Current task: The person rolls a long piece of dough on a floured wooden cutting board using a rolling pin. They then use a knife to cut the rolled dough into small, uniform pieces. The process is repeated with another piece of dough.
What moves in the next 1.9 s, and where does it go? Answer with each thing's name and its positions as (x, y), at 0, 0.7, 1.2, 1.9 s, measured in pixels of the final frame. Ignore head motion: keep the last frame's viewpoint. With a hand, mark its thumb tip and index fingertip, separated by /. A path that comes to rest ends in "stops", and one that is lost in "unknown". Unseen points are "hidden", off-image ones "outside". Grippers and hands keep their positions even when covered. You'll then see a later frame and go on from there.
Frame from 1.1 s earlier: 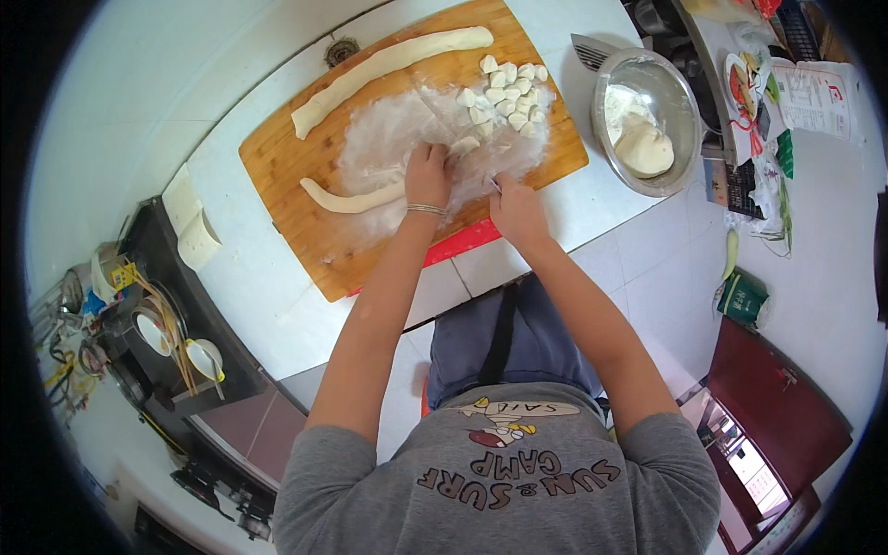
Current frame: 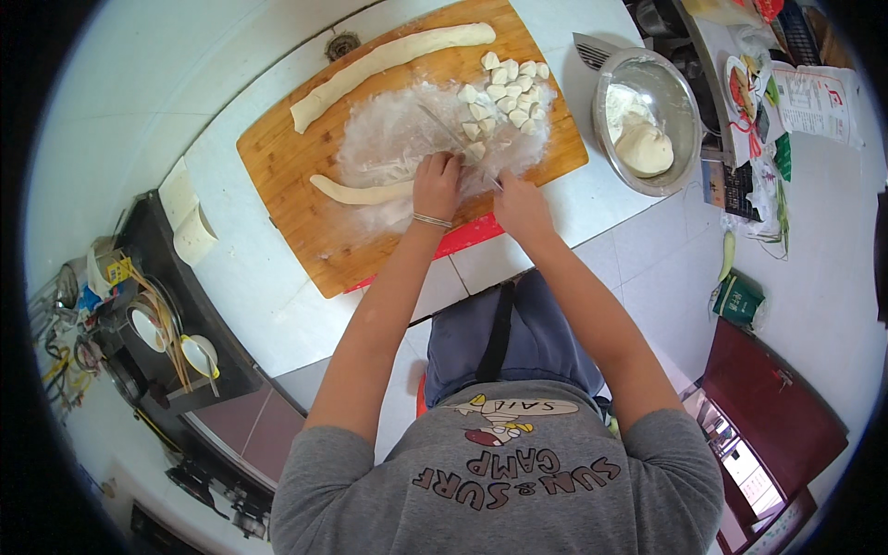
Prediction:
kitchen knife: (461, 146) (457, 147) (454, 126) (450, 156)
left hand: (461, 171)/(459, 159) (444, 163)/(437, 156) (435, 182)/(436, 162) (452, 182)/(450, 171)
right hand: (496, 189)/(502, 185) (489, 190)/(492, 183) (475, 166)/(478, 158) (481, 202)/(490, 196)

